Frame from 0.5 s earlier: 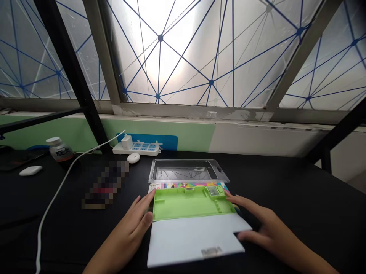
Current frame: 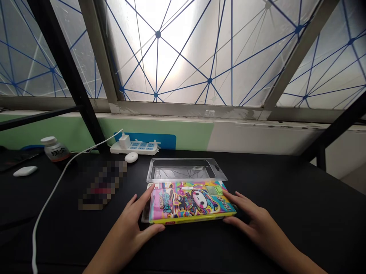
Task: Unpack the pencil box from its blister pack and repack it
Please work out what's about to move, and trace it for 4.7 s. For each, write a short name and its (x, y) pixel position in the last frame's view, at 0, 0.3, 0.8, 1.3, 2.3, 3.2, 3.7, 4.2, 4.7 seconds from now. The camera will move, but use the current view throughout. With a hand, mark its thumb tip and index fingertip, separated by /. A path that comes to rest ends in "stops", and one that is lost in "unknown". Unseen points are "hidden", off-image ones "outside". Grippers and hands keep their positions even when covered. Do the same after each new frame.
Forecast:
colorful cartoon pencil box: (190, 202) (190, 164) (185, 172) (179, 169) (169, 170) (170, 176) stops
printed cardboard backing card: (192, 184) (192, 184) (192, 184) (191, 201) (202, 216) (232, 183) (242, 183) (247, 182) (236, 186)
clear plastic blister tray: (186, 169) (186, 169) (186, 169) (183, 169) (173, 171) (173, 176) stops
left hand: (157, 222)/(152, 188) (171, 175)/(163, 154) (173, 177)/(165, 162) (193, 169)/(187, 158) (181, 171)/(177, 160) (183, 178)/(187, 168) (183, 178)/(187, 168) unknown
right hand: (228, 217)/(224, 193) (219, 180)/(219, 164) (211, 177)/(207, 166) (200, 231)/(187, 191) (204, 195)/(212, 195) (209, 169)/(210, 174) (219, 168)/(220, 172) (222, 167)/(223, 170) (214, 169)/(216, 173)

